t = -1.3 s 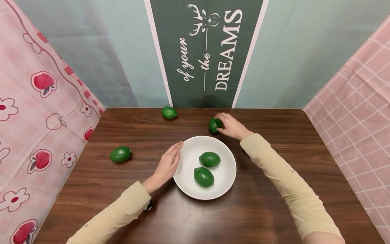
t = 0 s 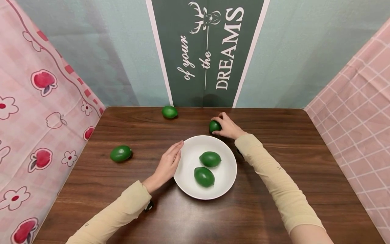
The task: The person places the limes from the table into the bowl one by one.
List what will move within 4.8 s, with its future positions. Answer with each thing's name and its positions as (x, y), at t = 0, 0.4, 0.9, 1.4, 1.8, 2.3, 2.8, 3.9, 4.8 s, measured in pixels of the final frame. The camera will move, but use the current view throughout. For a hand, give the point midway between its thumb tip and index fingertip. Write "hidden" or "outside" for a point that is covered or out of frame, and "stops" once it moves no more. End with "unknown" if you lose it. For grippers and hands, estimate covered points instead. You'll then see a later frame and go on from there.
green lime: (215, 127) (215, 130) (215, 130) (219, 130) (221, 128) (224, 126) (225, 127) (226, 130) (226, 134)
right hand: (216, 127) (215, 130) (217, 131) (220, 130) (222, 129) (225, 127) (225, 128) (225, 133) (225, 137)

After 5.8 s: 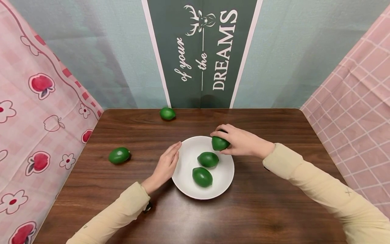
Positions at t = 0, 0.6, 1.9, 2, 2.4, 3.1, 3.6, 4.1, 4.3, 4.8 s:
green lime: (221, 142) (220, 148) (217, 163) (216, 164) (216, 167) (216, 171) (211, 174) stops
right hand: (221, 145) (219, 152) (216, 168) (216, 169) (216, 173) (217, 176) (218, 176) (218, 168) (219, 164) (220, 157)

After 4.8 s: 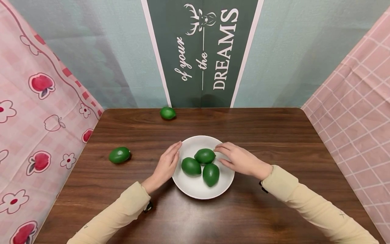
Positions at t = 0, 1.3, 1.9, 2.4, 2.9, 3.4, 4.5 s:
right hand: (221, 157) (225, 146) stops

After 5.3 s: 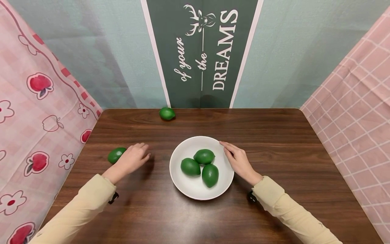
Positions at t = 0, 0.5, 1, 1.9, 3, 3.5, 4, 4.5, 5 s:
green lime: (118, 156) (118, 156) (118, 156) (118, 156) (121, 155) (121, 154) (125, 152) (129, 151) (134, 151)
left hand: (151, 153) (144, 150) (140, 148) (130, 150) (126, 152) (126, 152) (130, 150) (135, 150) (140, 149)

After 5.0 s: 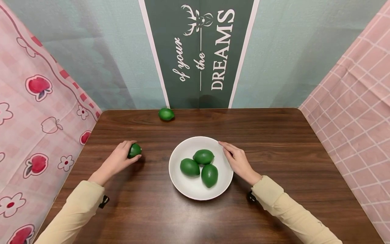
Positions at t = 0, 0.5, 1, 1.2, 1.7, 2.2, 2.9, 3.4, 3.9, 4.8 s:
green lime: (133, 151) (138, 151) (143, 153) (146, 153) (151, 154) (157, 154) (167, 156) (172, 160) (178, 163) (188, 172)
left hand: (140, 150) (146, 150) (152, 151) (155, 152) (160, 153) (167, 154) (176, 156) (182, 159) (189, 164) (198, 175)

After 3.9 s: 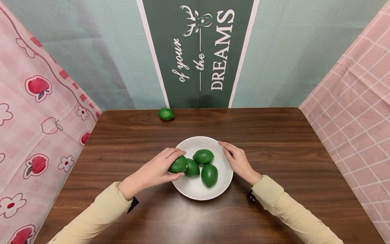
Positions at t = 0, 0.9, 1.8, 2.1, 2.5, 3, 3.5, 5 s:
green lime: (177, 165) (187, 173) (193, 183) (194, 184) (194, 185) stops
left hand: (188, 165) (198, 176) (204, 186) (204, 187) (205, 188) (205, 189) (205, 187) (191, 150)

